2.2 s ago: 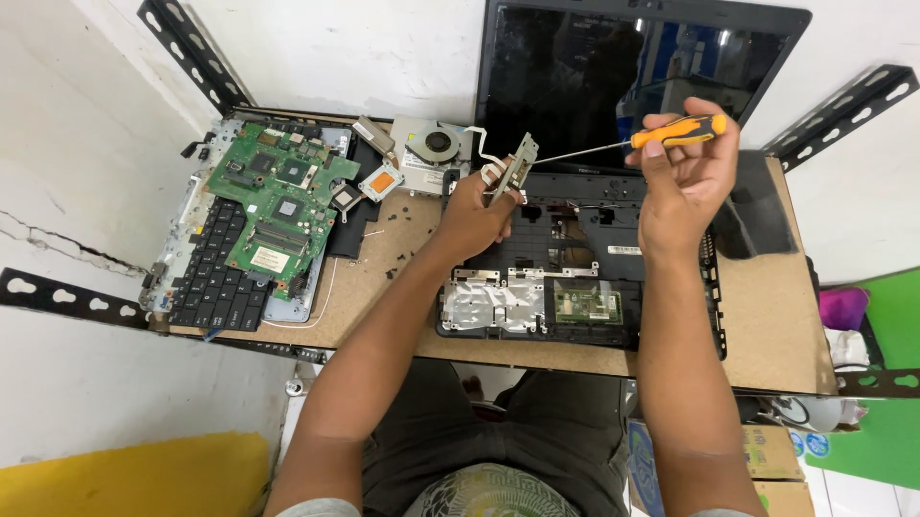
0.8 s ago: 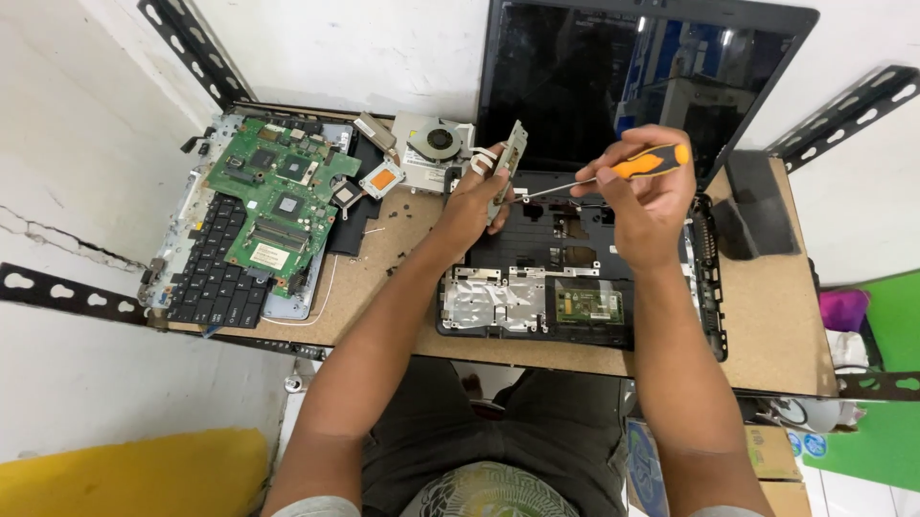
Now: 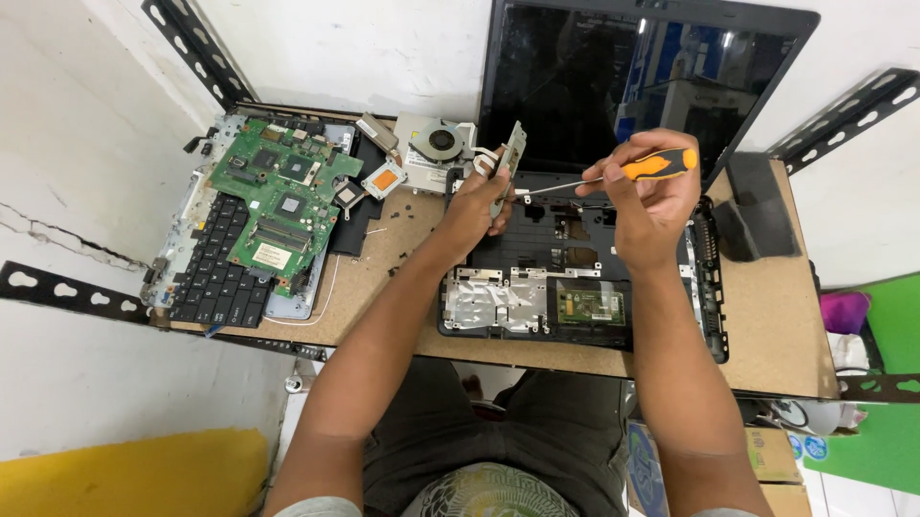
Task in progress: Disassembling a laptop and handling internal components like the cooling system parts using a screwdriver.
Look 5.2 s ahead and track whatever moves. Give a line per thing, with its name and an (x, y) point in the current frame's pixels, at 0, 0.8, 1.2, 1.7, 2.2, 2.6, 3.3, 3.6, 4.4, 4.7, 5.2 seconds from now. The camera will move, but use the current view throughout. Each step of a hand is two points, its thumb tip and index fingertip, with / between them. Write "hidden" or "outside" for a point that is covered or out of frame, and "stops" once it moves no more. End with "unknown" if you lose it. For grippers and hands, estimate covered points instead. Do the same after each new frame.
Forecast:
orange and black screwdriver: (624, 172) (613, 178) (610, 181) (612, 173) (609, 171) (613, 171) (617, 165) (612, 166) (604, 158) (601, 161) (596, 164)
metal bracket with small board and white ribbon cable: (507, 167) (504, 160) (496, 158) (492, 164) (495, 166) (501, 167) (501, 169) (501, 170) (495, 167) stops
left hand: (500, 171)/(508, 149) (496, 163)/(510, 187) (489, 158)/(506, 183) (479, 154)/(507, 147) (483, 150)/(513, 172) (488, 151)/(517, 179) (507, 169)/(516, 168) (508, 171)/(517, 164) (501, 166)/(503, 172) (501, 165)/(502, 168) (496, 164)/(501, 165)
right hand: (612, 166)/(640, 138) (598, 179)/(625, 153) (597, 178)/(615, 163) (600, 166)/(623, 149) (606, 165)/(641, 138) (610, 173)/(647, 131) (614, 160)/(669, 136) (611, 161)/(664, 110) (630, 154)/(681, 128) (645, 155)/(676, 128) (651, 158)/(668, 147)

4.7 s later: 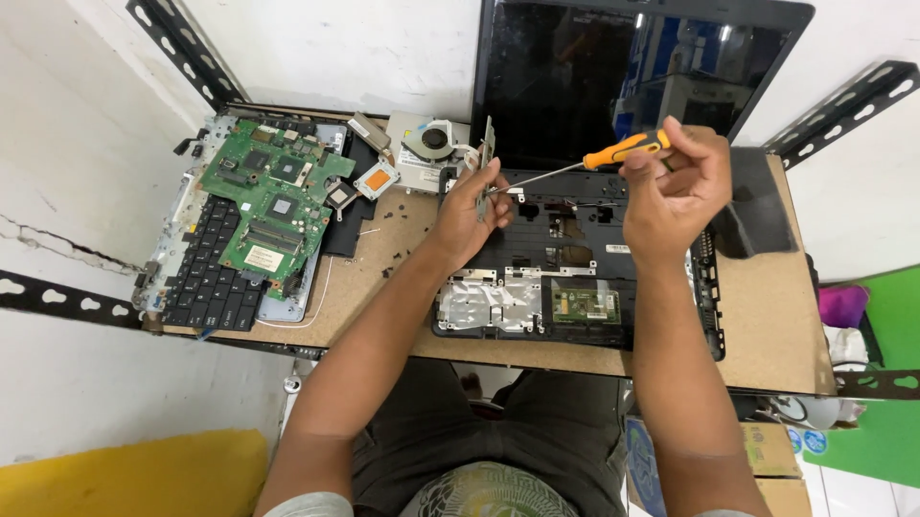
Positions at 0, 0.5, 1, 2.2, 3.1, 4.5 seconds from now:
orange and black screwdriver: (594, 159) (589, 163) (588, 157) (551, 491) (551, 491) (545, 509)
metal bracket with small board and white ribbon cable: (486, 167) (481, 165) (481, 163) (500, 166) (504, 168) (517, 224)
left hand: (494, 164)/(495, 167) (489, 163)/(494, 164) (488, 158)/(492, 171) (516, 185)/(504, 154) (512, 180)/(512, 197) (530, 228)/(536, 190)
right hand: (637, 153)/(669, 126) (643, 157)/(661, 146) (646, 148)/(668, 135) (571, 166)/(550, 165) (527, 439)/(531, 437) (547, 504)/(564, 502)

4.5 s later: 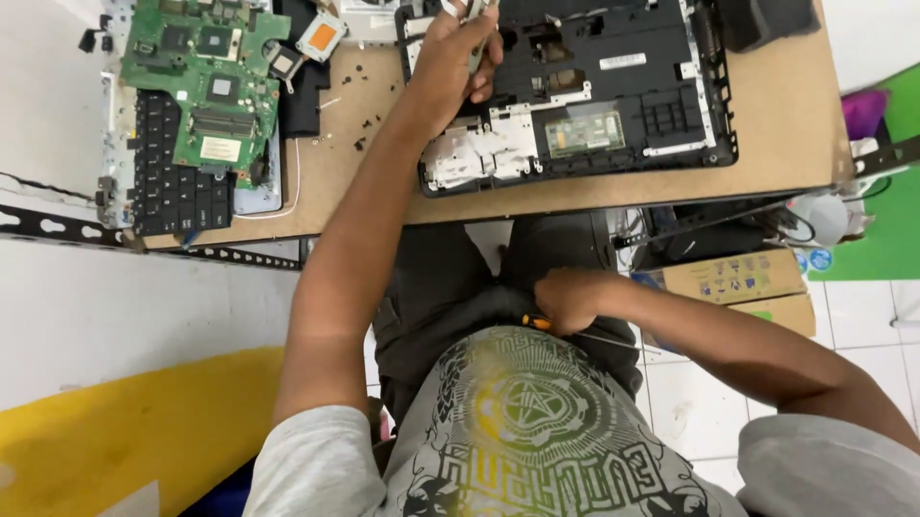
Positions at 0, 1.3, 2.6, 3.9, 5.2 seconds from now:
orange and black screwdriver: (553, 327) (584, 130) outside outside outside
metal bracket with small board and white ribbon cable: (477, 23) (486, 33) outside outside outside
left hand: (491, 21)/outside (474, 6)/(493, 76) outside/(474, 9) outside outside
right hand: (559, 331)/(574, 325) (574, 120)/(575, 113) outside outside outside

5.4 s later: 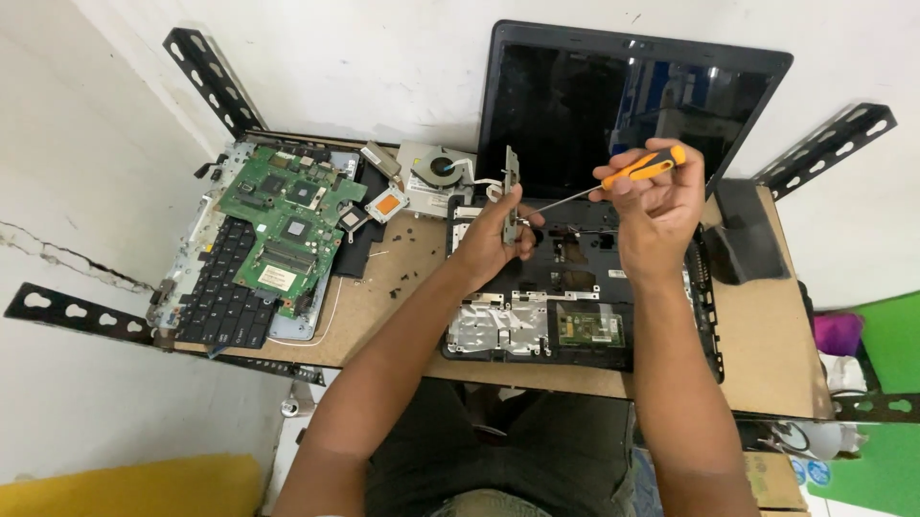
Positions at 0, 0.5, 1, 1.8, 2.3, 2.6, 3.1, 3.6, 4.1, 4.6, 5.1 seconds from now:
left hand: (517, 188)/(534, 208) (516, 190)/(532, 198) (514, 188)/(537, 212) (495, 175)/(543, 216) (495, 176)/(543, 216) (495, 183)/(541, 219) (497, 185)/(537, 218) (497, 178)/(541, 217) stops
right hand: (619, 176)/(655, 143) (631, 174)/(654, 150) (632, 172)/(662, 140) (621, 178)/(663, 135) (642, 172)/(655, 139) (642, 174)/(680, 127) (658, 170)/(681, 146) (650, 169)/(690, 144) (642, 174)/(674, 144) (611, 172)/(671, 132) (635, 180)/(670, 141)

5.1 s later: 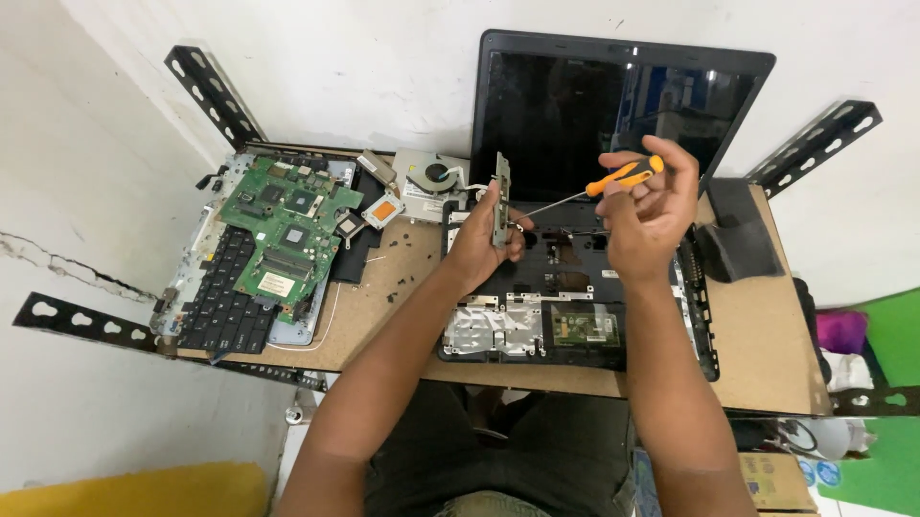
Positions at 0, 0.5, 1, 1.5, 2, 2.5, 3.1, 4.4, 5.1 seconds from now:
orange and black screwdriver: (595, 188) (599, 194) (594, 195) (629, 182) (569, 200) (561, 204) (563, 201) (638, 175) (633, 176)
metal bracket with small board and white ribbon cable: (502, 198) (500, 196) (504, 197) (513, 200) stops
left hand: (489, 181)/(532, 221) (490, 177)/(533, 218) (490, 179)/(536, 222) (499, 187)/(534, 223) (508, 194)/(528, 214) (510, 198)/(526, 203) (515, 200)/(524, 185) (497, 190)/(521, 213) (500, 191)/(525, 223)
right hand: (619, 180)/(652, 142) (567, 192)/(595, 156) (561, 199)/(610, 137) (615, 166)/(598, 162) (548, 197)/(534, 192) (534, 202)/(526, 192) (533, 202)/(527, 191) (652, 165)/(637, 153) (644, 169)/(630, 157)

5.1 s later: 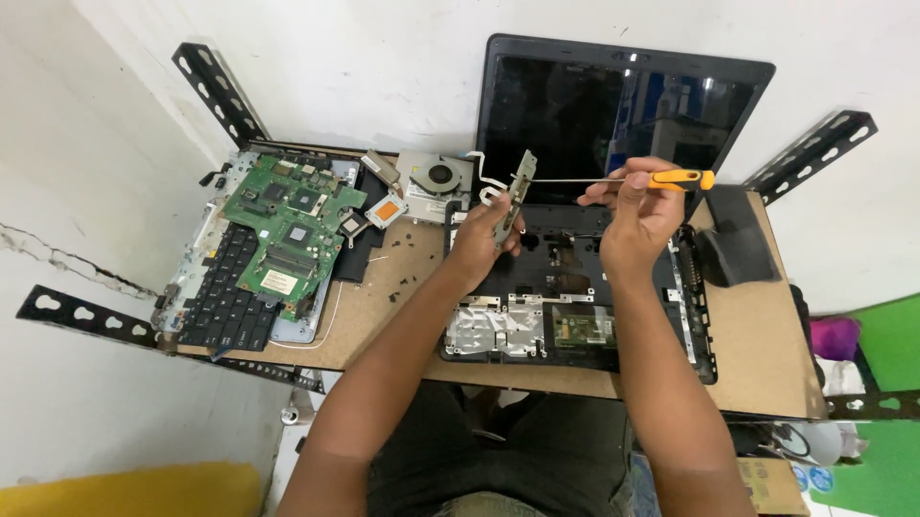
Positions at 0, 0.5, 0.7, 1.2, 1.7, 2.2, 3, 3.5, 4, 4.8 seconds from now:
orange and black screwdriver: (635, 180) (623, 178) (626, 178) (632, 173) (633, 174) (643, 175) (627, 172) (638, 174) (631, 180) (581, 203)
metal bracket with small board and white ribbon cable: (516, 197) (514, 197) (516, 199) (516, 200) (518, 200) (524, 186) (526, 192) (507, 172) (472, 169) (481, 172)
left hand: (503, 192)/(527, 224) (506, 194)/(523, 221) (507, 195)/(527, 223) (511, 200)/(529, 204) (514, 202)/(521, 180) (527, 210)/(515, 172) (533, 216)/(516, 174) (507, 195)/(498, 171) (461, 176)/(471, 177) (465, 175)/(480, 184)
right hand: (646, 172)/(632, 161) (618, 175)/(652, 155) (618, 177)/(651, 169) (635, 170)/(674, 142) (631, 170)/(671, 157) (652, 165)/(682, 160) (649, 167)/(662, 160) (663, 167)/(676, 161) (645, 168)/(667, 156) (572, 192)/(583, 170)

